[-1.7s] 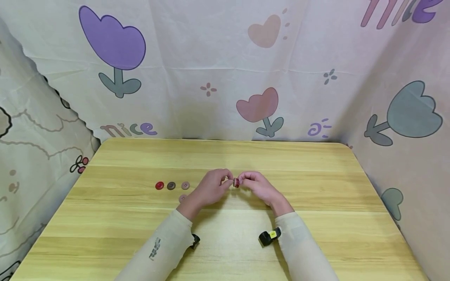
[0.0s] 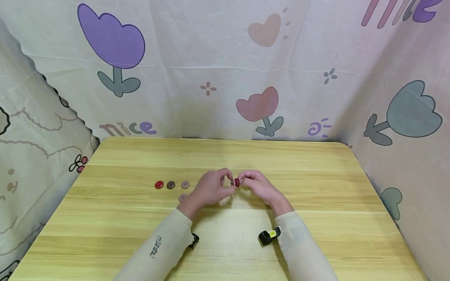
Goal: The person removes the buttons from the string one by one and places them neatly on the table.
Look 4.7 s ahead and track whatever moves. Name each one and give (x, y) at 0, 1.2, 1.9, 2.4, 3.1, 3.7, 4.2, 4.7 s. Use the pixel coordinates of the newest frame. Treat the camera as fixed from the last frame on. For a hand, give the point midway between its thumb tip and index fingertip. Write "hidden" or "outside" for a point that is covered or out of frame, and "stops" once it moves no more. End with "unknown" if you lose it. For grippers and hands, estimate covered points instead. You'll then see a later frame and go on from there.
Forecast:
pale pink button: (233, 183) (223, 180) (218, 179) (213, 177) (203, 175) (197, 174) (192, 174) (186, 175)
thin beige string: hidden (230, 181) (228, 180) (226, 180) (221, 178) (218, 179) (215, 178) (213, 179)
left hand: (229, 187) (219, 184) (213, 182) (208, 181) (198, 178) (191, 178) (187, 178) (180, 178)

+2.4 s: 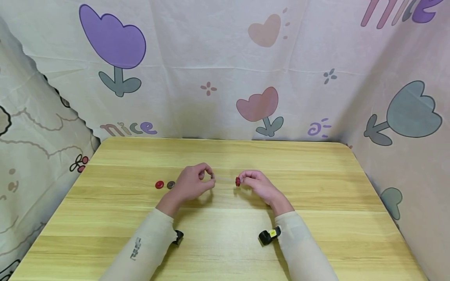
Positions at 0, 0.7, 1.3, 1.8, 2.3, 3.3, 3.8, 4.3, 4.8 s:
pale pink button: (213, 177) (203, 175) (197, 174) (192, 174) (187, 175) (175, 175) (170, 176) (164, 177) (160, 178)
thin beige string: (226, 180) (221, 178) (218, 179) (215, 178) (213, 179) (208, 179) (205, 179) stops
left hand: (208, 181) (198, 178) (191, 178) (187, 178) (181, 178) (169, 178) (165, 179) (158, 180) (154, 181)

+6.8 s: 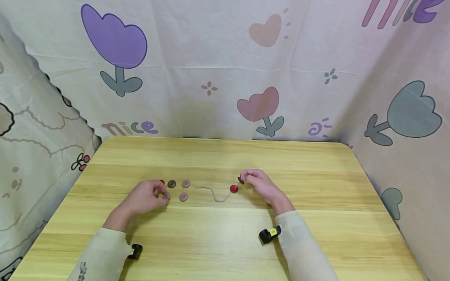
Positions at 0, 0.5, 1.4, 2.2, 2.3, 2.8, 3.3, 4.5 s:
red button: (234, 189) (234, 189) (234, 189) (234, 189) (234, 189) (234, 189) (234, 189) (221, 182)
thin beige string: (216, 198) (216, 198) (216, 199) (223, 200) (224, 199) (230, 194) (229, 194) (230, 181)
left hand: (161, 200) (161, 200) (183, 185) (213, 189) (215, 191) (222, 198) (220, 199) (214, 180)

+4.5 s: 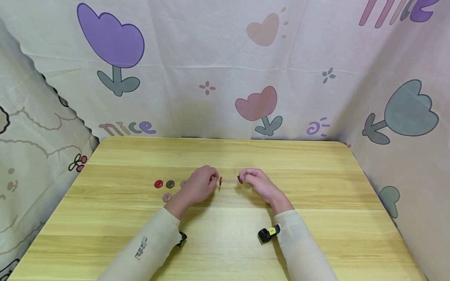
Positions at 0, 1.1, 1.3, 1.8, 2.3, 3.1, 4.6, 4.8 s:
red button: (220, 182) (218, 179) (218, 179) (214, 178) (210, 177) (197, 174) (174, 174) (171, 174)
thin beige string: (229, 180) (228, 179) (228, 179) (226, 179) (225, 179) (218, 178) (207, 177) (206, 177)
left hand: (213, 180) (215, 182) (215, 184) (211, 183) (207, 181) (193, 178) (168, 177) (166, 177)

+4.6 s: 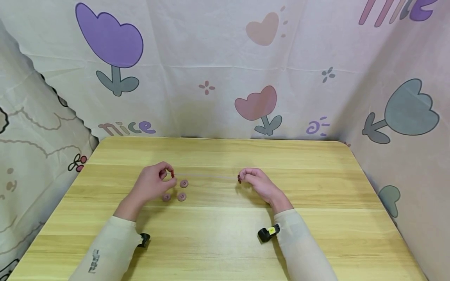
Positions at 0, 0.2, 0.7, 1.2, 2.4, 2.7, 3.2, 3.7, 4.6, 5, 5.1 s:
red button: (173, 174) (171, 174) (167, 175) (163, 176) (153, 182) (152, 189) (153, 195) (154, 197) hidden hidden hidden
thin beige string: (207, 177) (206, 177) (204, 178) (203, 179) (223, 190) stops
left hand: (167, 177) (165, 177) (162, 178) (157, 179) (148, 186) (147, 193) (149, 199) (149, 201) (156, 193) (176, 182) (182, 181)

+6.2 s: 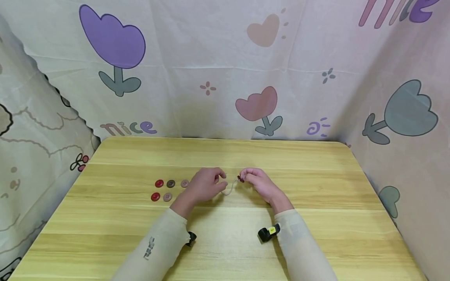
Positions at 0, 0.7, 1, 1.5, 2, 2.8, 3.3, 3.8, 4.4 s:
dark brown button: (240, 179) (240, 178) (241, 178) (241, 178) (240, 178) (240, 178) (238, 179) (233, 178) (225, 177)
thin beige string: (229, 192) (236, 182) (236, 181) (237, 180) (235, 180) stops
left hand: (222, 182) (233, 184) (234, 183) (231, 183) (231, 182) (236, 181) (234, 182) (228, 183) (221, 181)

